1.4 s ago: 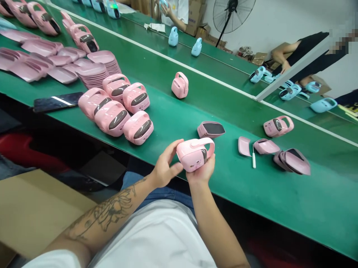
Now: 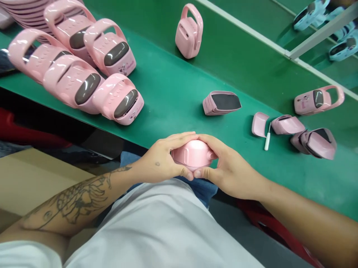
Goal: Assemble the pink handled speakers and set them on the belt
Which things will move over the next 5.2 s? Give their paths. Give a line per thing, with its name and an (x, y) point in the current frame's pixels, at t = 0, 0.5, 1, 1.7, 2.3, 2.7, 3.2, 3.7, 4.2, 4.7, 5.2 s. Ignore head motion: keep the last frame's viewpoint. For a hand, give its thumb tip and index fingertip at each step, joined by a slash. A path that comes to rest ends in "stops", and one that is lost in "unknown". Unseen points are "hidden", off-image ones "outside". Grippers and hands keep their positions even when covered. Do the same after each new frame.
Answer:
pink handled speaker: (194, 155) (201, 144) (200, 146) (180, 134) (192, 140) (213, 146) (225, 143) (223, 126) (226, 145) (228, 151) (230, 158)
left hand: (197, 180)/(199, 135) (201, 172)/(202, 131) (192, 128)/(202, 116) (173, 126)/(190, 120) (194, 164)/(199, 120) (215, 191)/(221, 121) (234, 180)/(232, 130) (211, 161)/(222, 121) (210, 168)/(226, 135) (230, 191)/(241, 150) (272, 250)/(255, 189)
right hand: (191, 170)/(188, 140) (195, 161)/(192, 133) (181, 148)/(185, 133) (174, 140)/(182, 131) (190, 152)/(188, 127) (204, 166)/(206, 132) (213, 163)/(220, 135) (231, 138)/(223, 122) (230, 144)/(221, 133) unknown

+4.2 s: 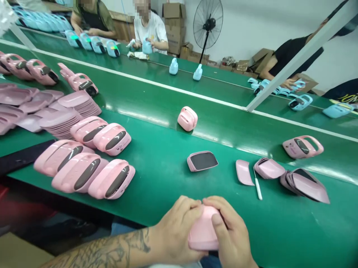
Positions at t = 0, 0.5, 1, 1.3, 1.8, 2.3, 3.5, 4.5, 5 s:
pink handled speaker: (205, 228) (206, 238) (208, 250) (209, 259) (210, 245) (215, 230) (239, 127) (261, 136) (261, 136)
stack of pink covers with black lining: (202, 162) (202, 162) (202, 162) (202, 162) (202, 162) (202, 162) (203, 161) (202, 161) (218, 155)
pink speaker cover with black lining: hidden hidden hidden hidden hidden hidden hidden (202, 160) (223, 153)
left hand: (205, 245)/(208, 209) outside/(222, 229) outside outside/(196, 216) (196, 221)/(190, 189) (188, 185)/(202, 179) (201, 171)/(204, 151) (200, 171)/(202, 149) (215, 162)/(215, 136)

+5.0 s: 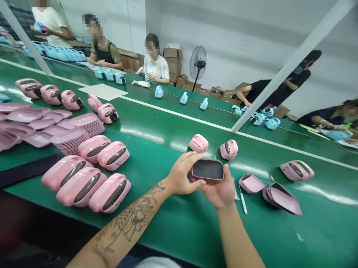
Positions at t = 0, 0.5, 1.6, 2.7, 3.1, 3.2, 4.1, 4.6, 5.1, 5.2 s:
pink handled speaker: (199, 144) (206, 142) (165, 219) (163, 225) (166, 223) (166, 224) (169, 222) (168, 219) (164, 224) (164, 225)
stack of pink covers with black lining: (206, 171) (193, 178) stops
pink speaker cover with black lining: (208, 169) (232, 166) (183, 218) (173, 225) (175, 224) (174, 225) (176, 224) (176, 219) (173, 228) (173, 230)
left hand: (201, 177)/(201, 155) (212, 153)/(200, 134) (167, 201)/(175, 219) (170, 221)/(174, 196) (174, 223)/(174, 197) (175, 224)/(174, 197) (178, 220)/(175, 198) (178, 213)/(175, 198) (179, 225)/(170, 196) (178, 227)/(170, 197)
right hand: (225, 162)/(204, 161) (250, 168)/(229, 157) (176, 257)/(187, 195) (163, 258)/(176, 204) (165, 256)/(176, 208) (165, 257)/(177, 208) (167, 253)/(180, 205) (165, 249)/(179, 200) (166, 255)/(176, 212) (166, 256)/(174, 215)

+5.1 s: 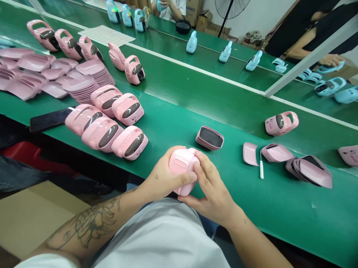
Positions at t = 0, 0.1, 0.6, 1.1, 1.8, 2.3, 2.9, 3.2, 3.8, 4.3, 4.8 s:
pink handled speaker: (183, 170) (183, 171) (190, 165) (202, 165) (206, 170) (203, 165) (212, 161) (214, 162) (248, 102) (256, 109) (256, 109)
stack of pink covers with black lining: (210, 138) (210, 138) (210, 138) (210, 138) (210, 138) (210, 138) (210, 138) (210, 138) (208, 138) (209, 137) (223, 136)
pink speaker cover with black lining: (190, 176) (190, 177) (192, 168) (192, 174) (194, 181) (190, 174) (199, 165) (212, 167) hidden hidden hidden
left hand: (197, 173)/(186, 150) (197, 175)/(186, 150) (187, 169)/(184, 144) (196, 175)/(193, 150) (195, 175)/(196, 152) (175, 138)/(186, 153) (169, 121)/(193, 136) (205, 182)/(198, 140) (206, 139)/(205, 117) (204, 141)/(209, 122) (220, 144)/(219, 115)
right hand: (181, 194)/(195, 161) (182, 195)/(194, 164) (186, 197)/(211, 158) (211, 167)/(206, 152) (213, 185)/(203, 159) (202, 175)/(205, 155) (253, 154)/(214, 137) (238, 151)/(217, 140) (248, 99)/(251, 104) (242, 115)/(245, 111) (253, 132)/(221, 128)

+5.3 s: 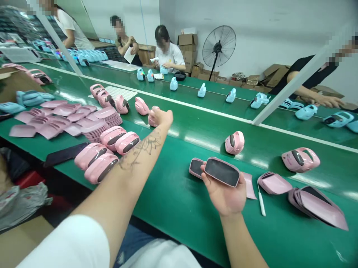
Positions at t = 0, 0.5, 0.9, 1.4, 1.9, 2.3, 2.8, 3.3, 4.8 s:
pink handled speaker: (155, 114) (161, 111) (198, 185) (178, 190) (178, 201) (179, 206) (179, 208) (180, 207) (177, 191)
pink speaker cover with black lining: (222, 172) (223, 173) (264, 194) (215, 205) (184, 209) (184, 212) (183, 216) (183, 216) (181, 200)
right hand: (241, 169)/(217, 159) (242, 171)/(217, 160) (305, 210)/(257, 168) (237, 225)/(216, 184) (175, 241)/(190, 189) (174, 241)/(189, 195) (174, 245)/(187, 200) (176, 242)/(186, 202) (184, 230)/(199, 191)

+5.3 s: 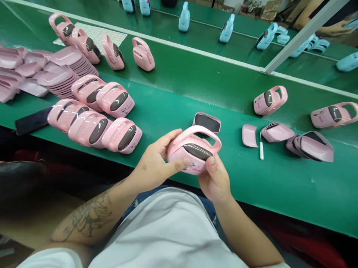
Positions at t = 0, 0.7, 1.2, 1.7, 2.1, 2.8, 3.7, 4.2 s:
pink handled speaker: (194, 151) (199, 157) (189, 160) (189, 165) (189, 167) (189, 166) (189, 158) (179, 150)
pink speaker cover with black lining: (188, 162) (190, 172) (177, 168) (179, 173) (179, 175) (180, 172) (176, 167) (174, 164)
left hand: (190, 161)/(184, 129) (190, 168)/(190, 135) (183, 172)/(189, 140) (184, 178)/(188, 150) (183, 180)/(192, 154) (189, 178)/(191, 150) (188, 153)/(188, 146) (155, 131)/(171, 139)
right hand: (207, 158)/(198, 137) (207, 172)/(204, 146) (197, 177)/(214, 145) (189, 178)/(196, 166) (188, 181)/(199, 175) (189, 179)/(200, 171) (185, 168)/(194, 151) (184, 173)/(188, 147)

